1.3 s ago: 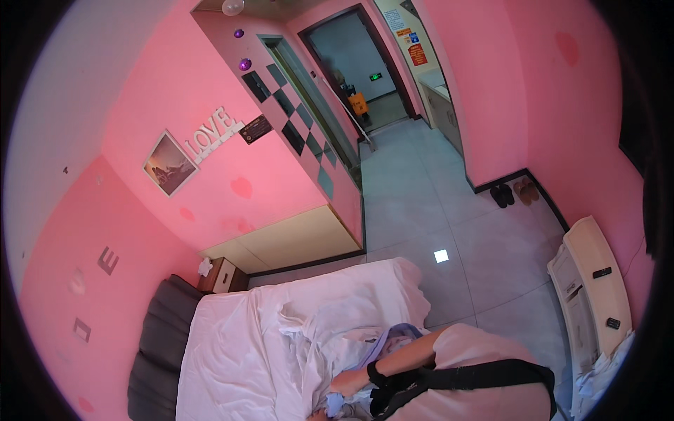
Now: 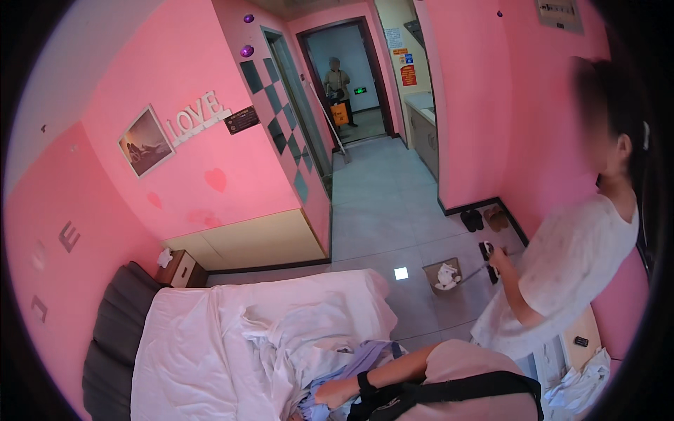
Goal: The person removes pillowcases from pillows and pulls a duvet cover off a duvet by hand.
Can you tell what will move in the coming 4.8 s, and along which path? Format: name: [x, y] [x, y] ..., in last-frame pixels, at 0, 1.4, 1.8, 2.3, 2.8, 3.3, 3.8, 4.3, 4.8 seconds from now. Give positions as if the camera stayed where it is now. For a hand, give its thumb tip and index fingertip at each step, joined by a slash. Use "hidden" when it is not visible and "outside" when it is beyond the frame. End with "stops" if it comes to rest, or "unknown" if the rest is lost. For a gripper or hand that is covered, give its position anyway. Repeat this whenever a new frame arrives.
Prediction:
blue and heart-patterned duvet: [348, 376] [343, 368] [315, 387] [324, 390] [313, 384] [342, 388] [346, 387] [344, 382] [364, 370]
white duvet cover: [300, 347] [286, 375] [265, 400] [270, 409] [289, 416] [277, 397] [282, 387] [302, 350] [302, 350]
left hand: [299, 417]/[295, 415] outside/[267, 415] [265, 418]/[262, 412] [280, 415]/[268, 409] outside [307, 412]/[294, 408] [308, 403]/[303, 400] [297, 402]/[276, 392] [301, 403]/[302, 400]
right hand: [331, 405]/[328, 404] [311, 405]/[305, 395] [309, 374]/[319, 367] [306, 361]/[319, 356] [306, 353]/[312, 348] [377, 386]/[376, 374] [324, 387]/[322, 381] [338, 407]/[352, 395] [342, 389]/[352, 386]

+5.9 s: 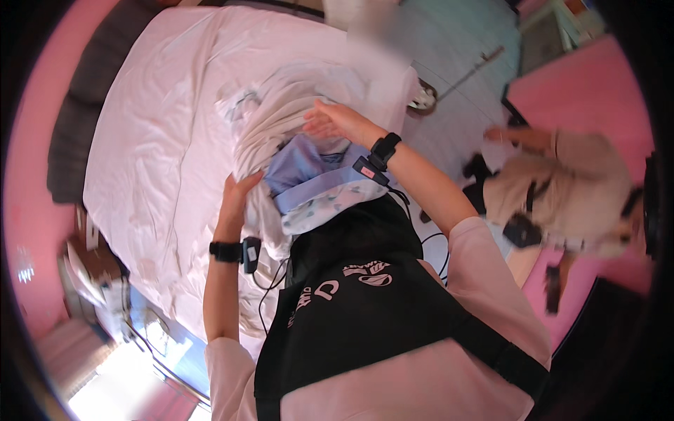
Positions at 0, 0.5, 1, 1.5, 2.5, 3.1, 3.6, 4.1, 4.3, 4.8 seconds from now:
blue and heart-patterned duvet: [316, 181] [297, 189] [300, 160] [291, 154] [291, 154] [323, 158] [320, 167] [295, 218] [288, 222] [305, 196]
white duvet cover: [269, 137] [230, 218] [225, 235] [214, 209] [150, 228] [235, 276] [239, 281] [234, 219] [213, 224] [174, 223]
left hand: [259, 174]/[260, 160] [252, 178]/[254, 169] [190, 194]/[177, 193] [226, 179]/[206, 167] [191, 225]/[165, 208] [295, 188]/[300, 190] [302, 190]/[298, 185] [274, 315]/[266, 309] [260, 277]/[242, 272] [255, 195]/[249, 205]
right hand: [320, 101]/[308, 120] [284, 185]/[297, 175] [334, 108]/[350, 100] [267, 130]/[245, 115] [256, 88]/[245, 78] [278, 140]/[249, 133] [262, 160]/[249, 167] [240, 54]/[233, 51] [236, 118]/[234, 115] [225, 107]/[226, 104]

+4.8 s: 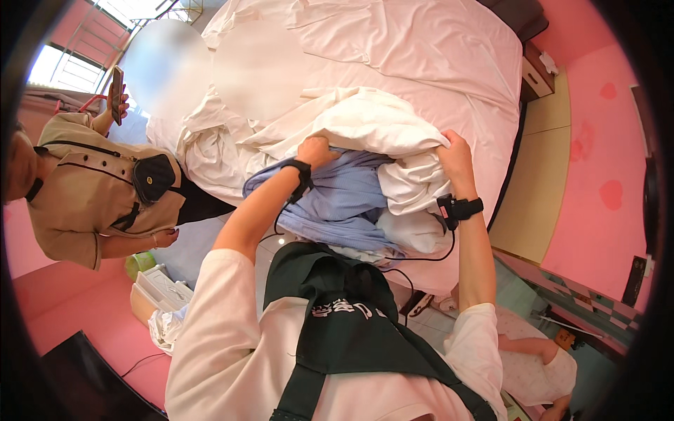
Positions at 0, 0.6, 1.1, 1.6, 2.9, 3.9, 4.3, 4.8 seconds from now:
blue and heart-patterned duvet: [332, 200] [342, 210] [307, 209] [297, 187] [309, 200] [318, 204] [329, 200] [339, 217]
white duvet cover: [337, 121] [253, 146] [238, 138] [163, 179] [163, 179] [163, 179] [163, 179] [263, 154]
left hand: [334, 154]/[322, 144] [343, 197]/[336, 189] [251, 184]/[253, 175] [254, 151]/[262, 143] [233, 156]/[243, 148] [287, 154]/[298, 134] [319, 199]/[313, 194] [263, 252]/[274, 238]
right hand: [431, 141]/[433, 139] [374, 121]/[383, 107] [402, 123]/[409, 112] [310, 160]/[313, 132] [359, 170]/[362, 169] [335, 171]/[337, 168] [351, 155]/[347, 141] [452, 126]/[461, 122]

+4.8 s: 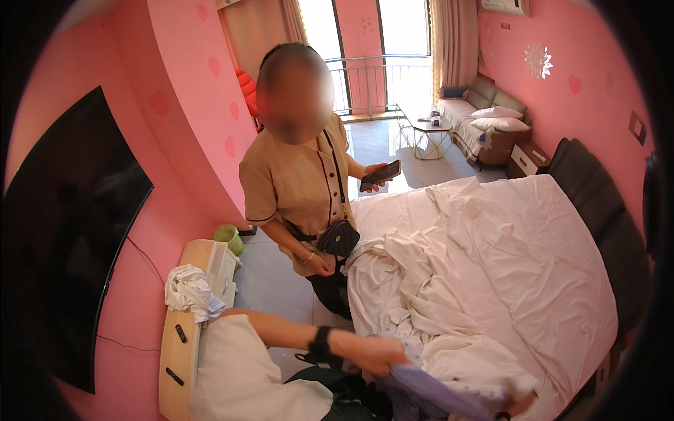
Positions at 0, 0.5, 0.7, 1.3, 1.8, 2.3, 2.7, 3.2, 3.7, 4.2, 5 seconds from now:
blue and heart-patterned duvet: [432, 392] [412, 356] [413, 362] [415, 378] [408, 380] [415, 358] [425, 352] [396, 374] [418, 347] [428, 361] [443, 396]
white duvet cover: [432, 321] [452, 308] [452, 308] [452, 308] [452, 308] [452, 308] [452, 308] [452, 308] [505, 380] [485, 374] [475, 375]
left hand: [391, 370]/[406, 370] [407, 295]/[422, 294] [417, 317]/[437, 318] [441, 358]/[468, 333] [405, 348]/[425, 344] [423, 280]/[429, 278] [418, 289]/[424, 286] [362, 387]/[372, 378] [393, 237]/[403, 224] [459, 400]/[471, 390] [457, 328]/[460, 324]
right hand: [520, 393]/[528, 393] [463, 389]/[484, 375] [439, 369]/[458, 352] [451, 375]/[456, 367] [452, 389]/[454, 386] [435, 352]/[439, 341] [400, 329]/[391, 319] [450, 398]/[455, 390] [505, 418]/[510, 414] [476, 415]/[481, 410] outside

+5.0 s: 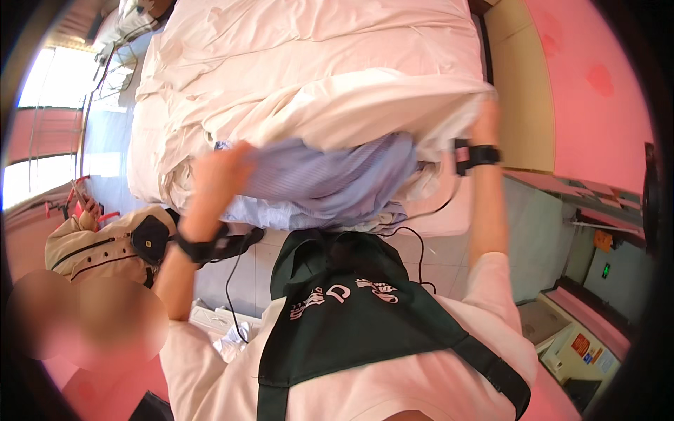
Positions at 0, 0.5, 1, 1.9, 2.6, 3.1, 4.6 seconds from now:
blue and heart-patterned duvet: [316, 184] [287, 144] [243, 173] [191, 209] [240, 219] [245, 269] [266, 200]
white duvet cover: [342, 111] [262, 122] stops
left hand: [227, 151]/[226, 144] [218, 136]/[217, 130] [252, 187]/[268, 176] [193, 238]/[205, 237] [258, 262]/[265, 257] [314, 312]/[322, 308] [364, 184]/[361, 160]
right hand: [497, 97]/[483, 93] [408, 89]/[413, 78] [310, 128]/[297, 113] [299, 165]/[290, 154] [348, 185]/[353, 174] [373, 230]/[367, 221] [378, 156]/[384, 157]

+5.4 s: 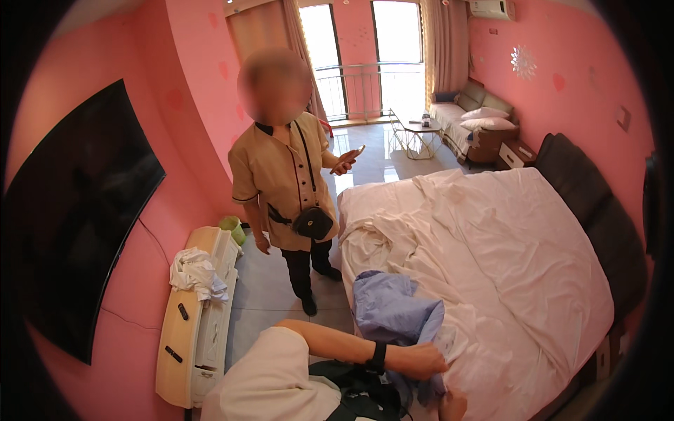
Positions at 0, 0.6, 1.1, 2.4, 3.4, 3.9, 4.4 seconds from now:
blue and heart-patterned duvet: [400, 318] [419, 322] [391, 315] [402, 339] [402, 303] [398, 301] [395, 303]
white duvet cover: [442, 295] [488, 357] [436, 291] [480, 333] hidden hidden hidden
left hand: [429, 372]/[435, 370] [386, 232]/[390, 230] [448, 328]/[456, 311] [425, 297]/[420, 291] [433, 361]/[426, 356] [410, 349]/[408, 345] [353, 201]/[354, 206]
right hand: [445, 391]/[449, 391] [556, 378]/[545, 380] [493, 362]/[491, 363] [586, 350]/[585, 352] unknown

